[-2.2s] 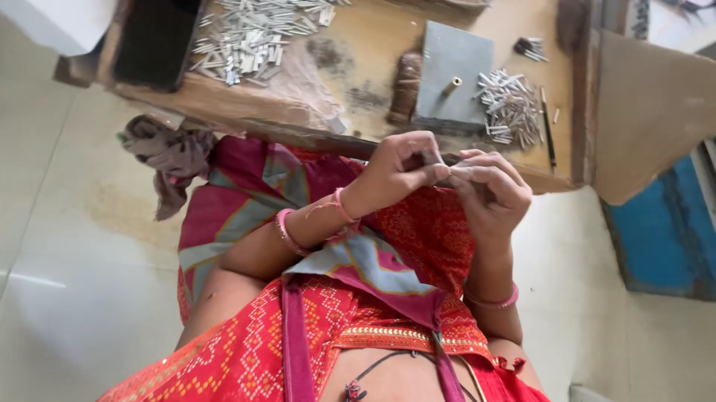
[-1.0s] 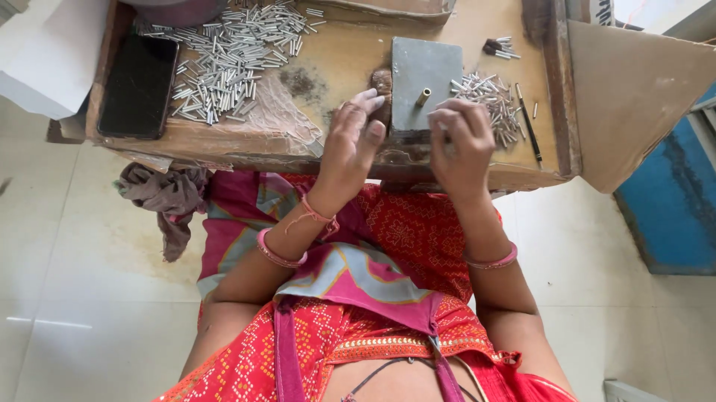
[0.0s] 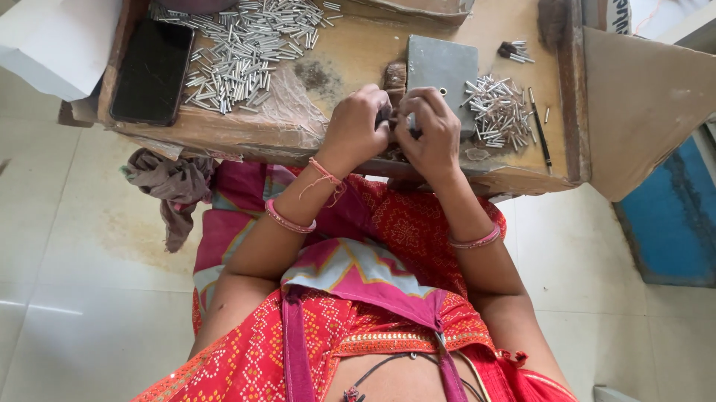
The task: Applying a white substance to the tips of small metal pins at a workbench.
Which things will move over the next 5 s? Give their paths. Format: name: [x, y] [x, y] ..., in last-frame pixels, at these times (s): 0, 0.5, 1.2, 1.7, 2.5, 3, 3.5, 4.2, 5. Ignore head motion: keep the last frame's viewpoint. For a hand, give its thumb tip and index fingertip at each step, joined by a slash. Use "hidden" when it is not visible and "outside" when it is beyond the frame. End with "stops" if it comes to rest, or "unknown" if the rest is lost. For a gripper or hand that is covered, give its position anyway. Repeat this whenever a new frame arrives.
small silver metal pin: hidden hidden hidden [416, 163] [381, 139] hidden hidden [438, 92] [436, 99]
left hand: [384, 121]/[382, 111] [380, 120]/[386, 100] [405, 167]/[419, 152] [408, 164]/[409, 159] [378, 145]/[374, 142] [430, 129]/[434, 115] [440, 109]/[431, 98] stops
right hand: [400, 120]/[403, 112] [401, 158]/[400, 151] [425, 165]/[420, 160] [422, 166]/[428, 161] [393, 154]/[400, 129] [450, 141]/[451, 136] [461, 122]/[459, 122] [443, 97]/[442, 88] [445, 95]/[448, 89]

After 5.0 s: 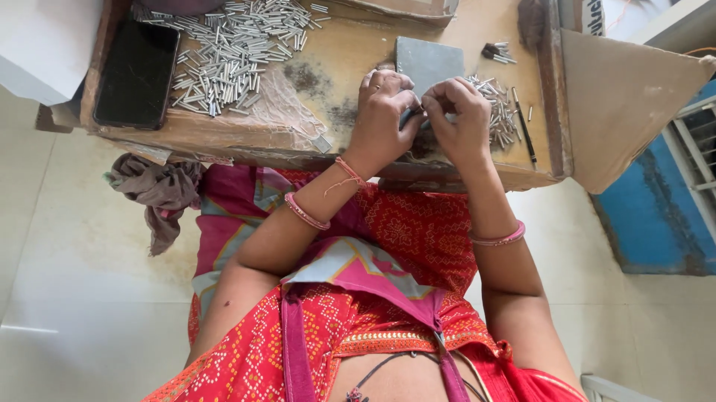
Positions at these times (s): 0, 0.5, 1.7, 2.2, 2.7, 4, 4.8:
small silver metal pin: [421, 105] [438, 131] hidden hidden hidden hidden hidden
left hand: [421, 118]/[416, 105] [436, 134]/[433, 132] [262, 60]/[263, 43] [265, 69]/[267, 59] [282, 70]/[277, 76] [409, 181]/[417, 178] [413, 178]/[405, 174]
right hand: [430, 101]/[432, 96] [453, 130]/[450, 131] [424, 155]/[424, 153] [421, 151]/[425, 148] [426, 152]/[429, 149] [427, 186]/[424, 176] [428, 179]/[431, 174]

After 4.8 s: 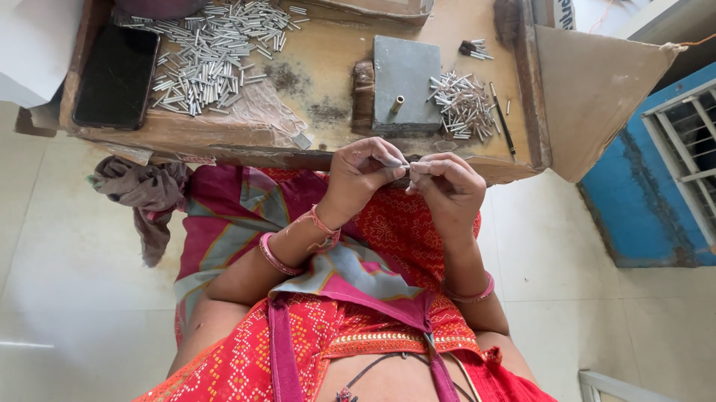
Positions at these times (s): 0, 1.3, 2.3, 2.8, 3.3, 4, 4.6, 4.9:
small silver metal pin: [406, 166] [405, 176] [383, 150] [390, 158] [397, 161] [386, 142] [402, 86] hidden
left hand: [401, 171]/[393, 167] [394, 183]/[400, 182] [373, 146]/[370, 153] [385, 158]/[376, 156] [393, 159]/[382, 165] [382, 144]/[373, 150] [387, 109]/[364, 72] [374, 72]/[367, 50]
right hand: [415, 171]/[417, 166] [413, 179]/[418, 164] [392, 151]/[395, 144] [394, 162]/[398, 154] [400, 164]/[406, 158] [390, 158]/[391, 143] [401, 111]/[403, 88] [408, 92]/[409, 77]

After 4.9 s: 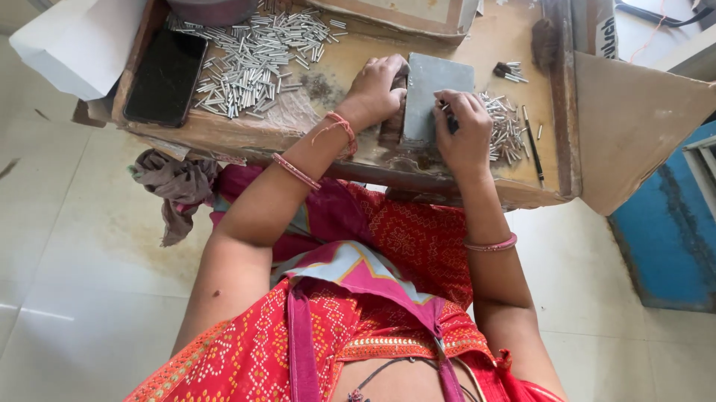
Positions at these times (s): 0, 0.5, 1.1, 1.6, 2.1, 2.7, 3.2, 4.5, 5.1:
left hand: [404, 87]/[399, 66] [403, 65]/[409, 63] [404, 68]/[399, 68] [389, 119]/[388, 112] [389, 120]/[392, 108] [383, 134]/[397, 113] [421, 179]/[419, 175] [384, 138]/[386, 135] [425, 195]/[432, 179]
right hand: [438, 109]/[440, 96] [392, 140]/[392, 130] [399, 110]/[400, 107] [400, 117]/[403, 113] [412, 166]/[412, 163] [411, 174]/[415, 169] [431, 190]/[424, 177] [430, 166]/[434, 167] [442, 187]/[439, 187]

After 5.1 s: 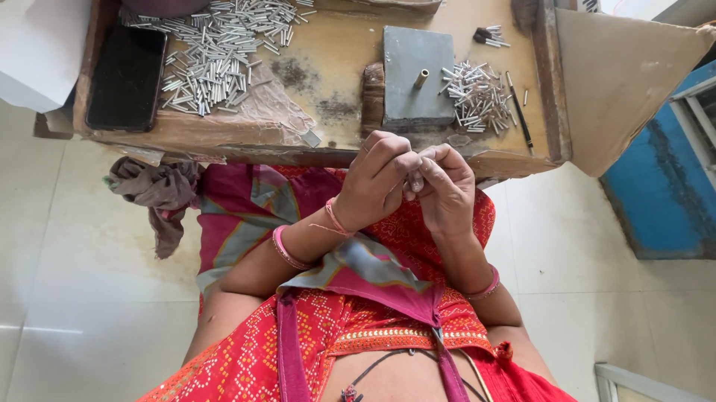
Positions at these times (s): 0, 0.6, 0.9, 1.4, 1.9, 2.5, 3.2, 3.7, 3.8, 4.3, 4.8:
small silver metal pin: hidden [421, 166] [427, 174] [420, 171] [428, 175] [432, 179] hidden hidden hidden hidden hidden
left hand: [411, 171]/[417, 154] [417, 173]/[414, 166] [421, 177]/[411, 172] [417, 176]/[407, 171] [421, 176]/[416, 173] [429, 182]/[419, 178] [416, 153]/[406, 160] [399, 120]/[373, 67] [366, 89]/[352, 65] [361, 106]/[365, 90] [376, 110]/[373, 87]
right hand: [430, 161]/[427, 161] [449, 177]/[448, 171] [443, 175]/[442, 173] [429, 176]/[432, 168] [434, 175]/[439, 165] [434, 180]/[443, 175] [419, 157]/[423, 151] [428, 101]/[429, 95] [403, 102]/[402, 96] [380, 107]/[381, 103] [405, 107]/[404, 103]

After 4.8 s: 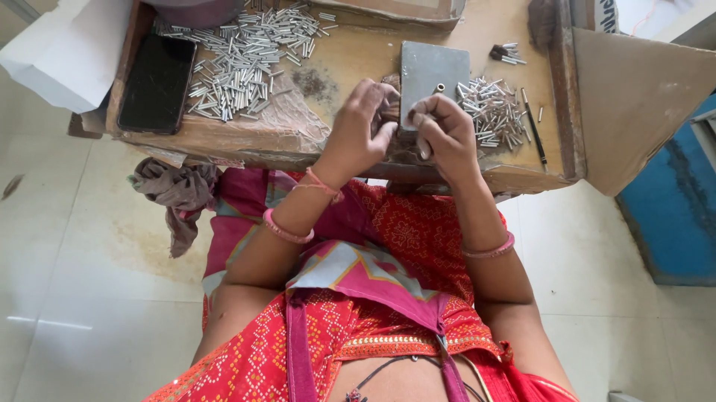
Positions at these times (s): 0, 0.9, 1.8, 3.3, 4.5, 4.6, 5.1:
small silver metal pin: hidden hidden hidden [436, 174] [441, 182] [442, 183] [448, 187]
left hand: [389, 120]/[388, 98] [404, 152]/[399, 158] [416, 160]/[417, 153] [430, 179]/[416, 173] [439, 188]/[432, 185] [438, 188]/[429, 182] [443, 188]/[431, 191]
right hand: [417, 118]/[417, 114] [414, 162]/[418, 155] [428, 165]/[428, 165] [444, 179]/[445, 175] [445, 187]/[453, 178] [447, 185]/[455, 179] [449, 190]/[458, 185]

